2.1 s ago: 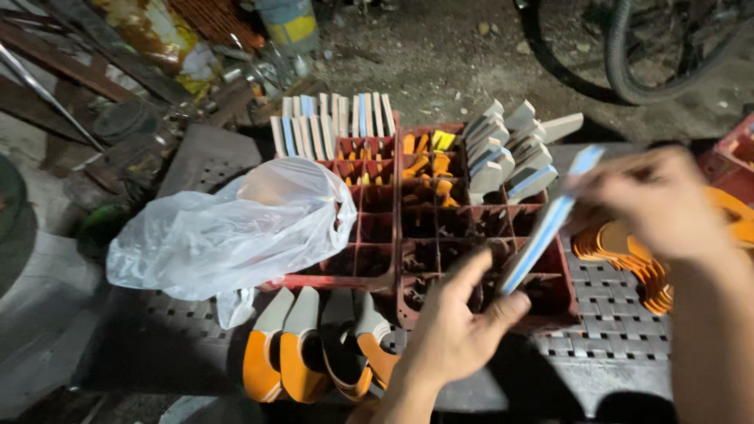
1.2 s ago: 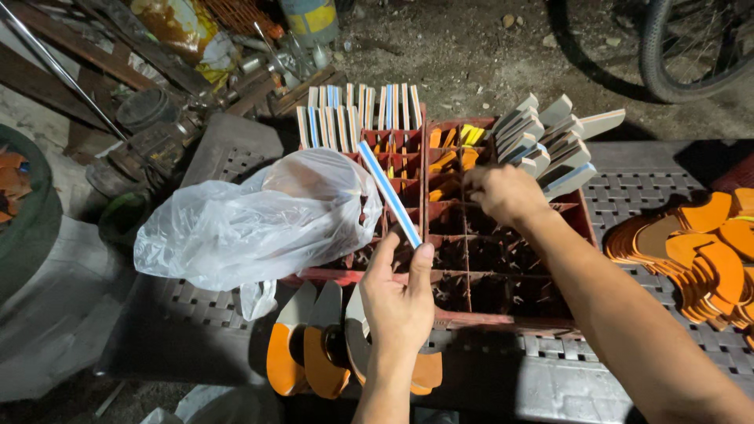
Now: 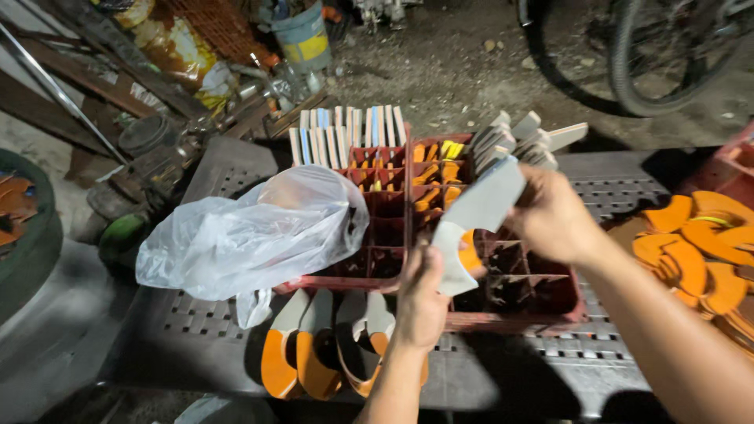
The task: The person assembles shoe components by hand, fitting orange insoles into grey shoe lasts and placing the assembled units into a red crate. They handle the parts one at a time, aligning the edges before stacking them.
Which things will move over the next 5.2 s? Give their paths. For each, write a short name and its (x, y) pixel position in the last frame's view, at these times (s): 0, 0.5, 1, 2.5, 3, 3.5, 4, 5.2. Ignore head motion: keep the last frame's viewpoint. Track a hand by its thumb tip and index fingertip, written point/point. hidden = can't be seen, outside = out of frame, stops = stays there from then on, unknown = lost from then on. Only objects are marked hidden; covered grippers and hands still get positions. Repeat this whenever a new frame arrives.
grey knife-shaped foam piece with blue stripe: (471, 219) (608, 247) (663, 256) (644, 262) (627, 258) (627, 256) (629, 251) (608, 292)
curved orange foam piece: (469, 252) (590, 273) (647, 317) (624, 314) (629, 303) (626, 305) (618, 302) (596, 356)
left hand: (427, 246)/(454, 229) (610, 333)/(604, 276) (646, 364)/(637, 301) (623, 350)/(617, 302) (632, 364)/(608, 279) (638, 358)/(602, 294) (629, 352)/(601, 285) (557, 303)/(599, 326)
right hand: (500, 209)/(487, 196) (601, 290)/(607, 273) (664, 311)/(670, 282) (648, 321)/(647, 294) (668, 291)/(645, 279) (669, 288)/(632, 272) (658, 293)/(637, 274) (602, 310)/(613, 299)

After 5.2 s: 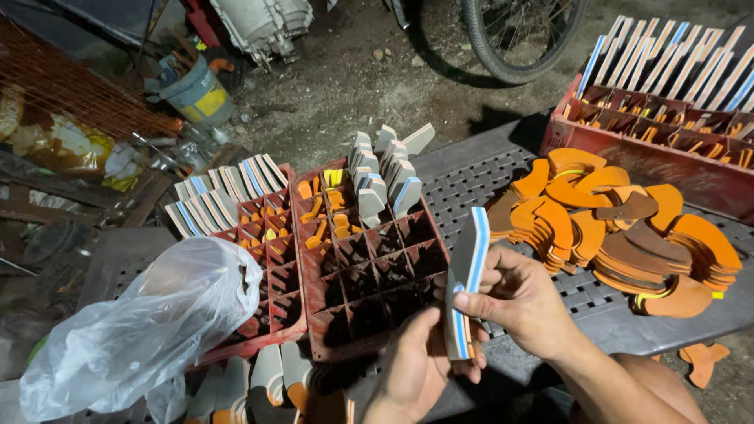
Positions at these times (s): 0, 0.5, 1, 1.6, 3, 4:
grey knife-shaped foam piece with blue stripe: (467, 280) (473, 320) (470, 325) (458, 313) (433, 282) (468, 254)
curved orange foam piece: (469, 344) (486, 369) (482, 378) (480, 367) (460, 335) (471, 309)
left hand: (430, 304)/(469, 313) (466, 327)/(490, 358) (458, 327)/(481, 364) (446, 317)/(489, 352) (453, 325)/(457, 292) (393, 293)/(396, 295)
right hand: (462, 300)/(471, 286) (511, 251)/(465, 295) (492, 271)/(464, 309) (461, 263)/(451, 302) (451, 296)/(447, 270) (462, 273)/(476, 270)

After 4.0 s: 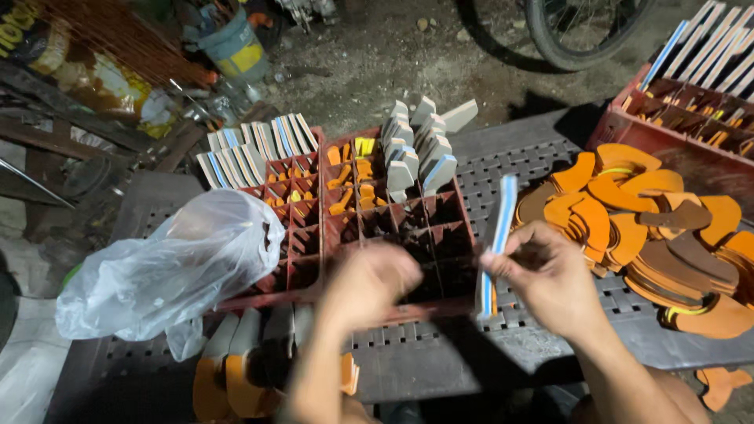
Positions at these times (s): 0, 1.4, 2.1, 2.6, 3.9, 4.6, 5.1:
grey knife-shaped foam piece with blue stripe: (497, 241) (524, 223) (490, 250) (499, 235) (487, 249) (485, 251) (480, 252)
curved orange foam piece: (492, 297) (531, 245) hidden hidden (489, 312) stops
curved orange foam piece: hidden (417, 236) (454, 261) (452, 270) (465, 275) stops
left hand: (413, 270)/(416, 273) (380, 211)/(391, 210) (460, 297)/(436, 258) (464, 291)/(450, 269) (470, 292)/(449, 275) (471, 293)/(449, 277) (473, 292)/(457, 280)
right hand: (488, 260)/(503, 258) (491, 244)/(510, 214) (457, 276)/(471, 246) (494, 255)/(493, 238) (473, 271)/(474, 244) (472, 271)/(477, 248) (468, 274)/(476, 255)

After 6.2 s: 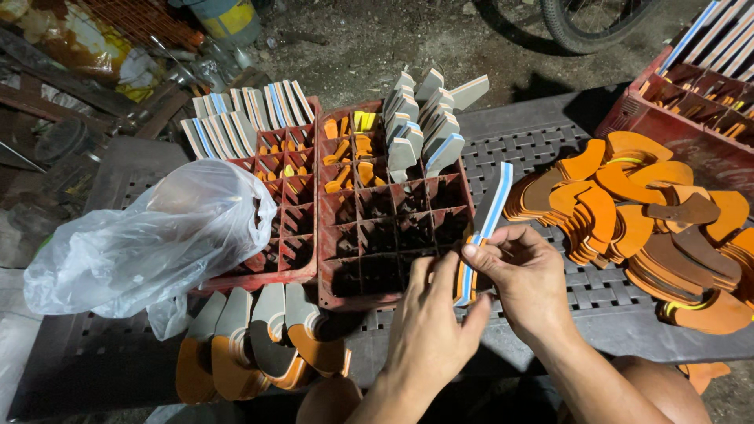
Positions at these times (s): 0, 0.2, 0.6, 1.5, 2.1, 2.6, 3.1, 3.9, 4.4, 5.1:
grey knife-shaped foam piece with blue stripe: (485, 233) (482, 229) (496, 231) (548, 249) (524, 276) (507, 251) (509, 253) (498, 264) (491, 284) (488, 302)
curved orange foam piece: (475, 283) (470, 279) (481, 287) (522, 291) hidden hidden hidden hidden (494, 326) (499, 347)
curved orange foam piece: (461, 273) (457, 272) (464, 281) (510, 281) (505, 298) (484, 274) (484, 281) (470, 303) (479, 321) (483, 341)
left hand: (485, 299)/(450, 255) (475, 289)/(450, 263) (475, 297)/(461, 272) (515, 309)/(497, 283) (525, 324)/(518, 308) (508, 301)/(495, 303) (497, 295)/(489, 305) (424, 262)/(479, 271) (451, 282)/(496, 318) (472, 302)/(499, 343)
right hand: (474, 248)/(488, 241) (476, 248)/(487, 239) (479, 245)/(487, 233) (627, 203)/(545, 235) (579, 221)/(500, 240) (489, 277)/(481, 259) (485, 278)/(486, 268) (476, 286)/(469, 265) (561, 213)/(472, 233) (542, 215)/(469, 272)

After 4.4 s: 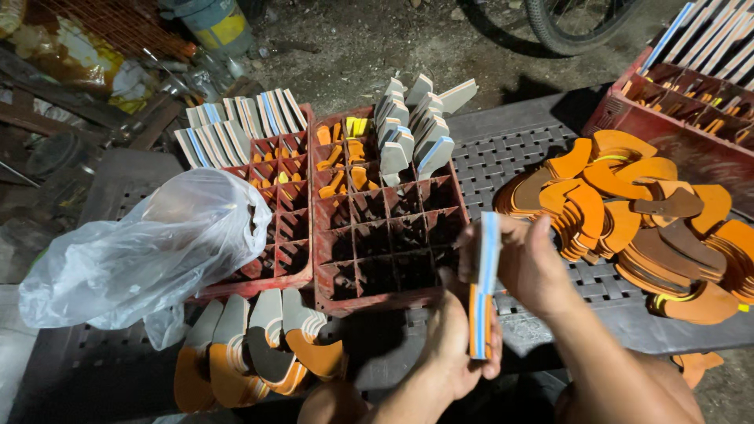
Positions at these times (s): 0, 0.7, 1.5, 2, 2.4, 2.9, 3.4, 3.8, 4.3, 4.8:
grey knife-shaped foam piece with blue stripe: (484, 283) (482, 301) (471, 306) (469, 303) (447, 259) (468, 255) (494, 245) (469, 231) (481, 243) (384, 265)
curved orange foam piece: (488, 324) (494, 345) (488, 353) (480, 345) (462, 303) hidden hidden hidden hidden hidden
curved orange foam piece: (474, 320) (478, 340) (471, 348) (464, 340) (442, 304) (457, 302) (470, 297) (457, 279) (462, 281) (366, 312)
left hand: (446, 283)/(490, 317) (467, 302)/(495, 341) (461, 305)/(488, 342) (452, 304)/(480, 332) (409, 265)/(458, 298) (429, 271)/(446, 273) (469, 283)/(467, 274) (441, 266)/(467, 264) (466, 282)/(474, 282) (368, 294)/(361, 282)
right hand: (547, 211)/(463, 234) (530, 213)/(461, 272) (513, 225)/(456, 279) (508, 232)/(454, 279) (481, 240)/(468, 246) (448, 281)/(440, 271) (470, 261)/(468, 263) (519, 216)/(478, 251) (501, 240)/(478, 222) (472, 255)/(455, 234)

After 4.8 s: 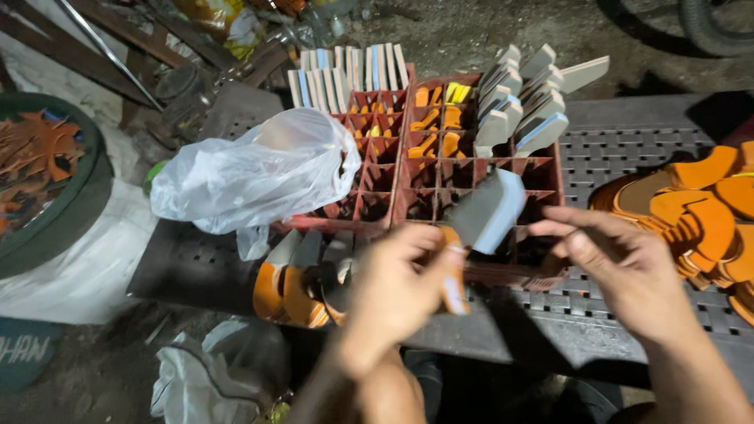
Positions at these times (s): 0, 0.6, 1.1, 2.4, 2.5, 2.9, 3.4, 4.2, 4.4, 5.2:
grey knife-shaped foam piece with blue stripe: (474, 230) (272, 262) stops
curved orange foam piece: (449, 269) (265, 288) stops
grey knife-shaped foam piece with blue stripe: (540, 135) (540, 135) (540, 135) (559, 119) (577, 99) (454, 175) (369, 172) (369, 169) (370, 169) (523, 194)
left hand: (456, 252)/(448, 240) (266, 271)/(256, 271) (272, 273)/(256, 270) (542, 281)/(528, 280) (511, 259)/(507, 262) (464, 236)/(464, 218) (409, 220)/(394, 198) (408, 215)/(396, 194) (409, 213)/(397, 195) (506, 260)/(501, 211)
right hand: (572, 241)/(553, 218) (576, 242)/(565, 237) (561, 249)/(552, 247) (566, 94)/(598, 101) (603, 71)/(613, 84) (464, 141)/(457, 144) (444, 131)/(466, 127) (455, 149)/(452, 149) (467, 143)/(468, 145) (517, 250)/(526, 238)

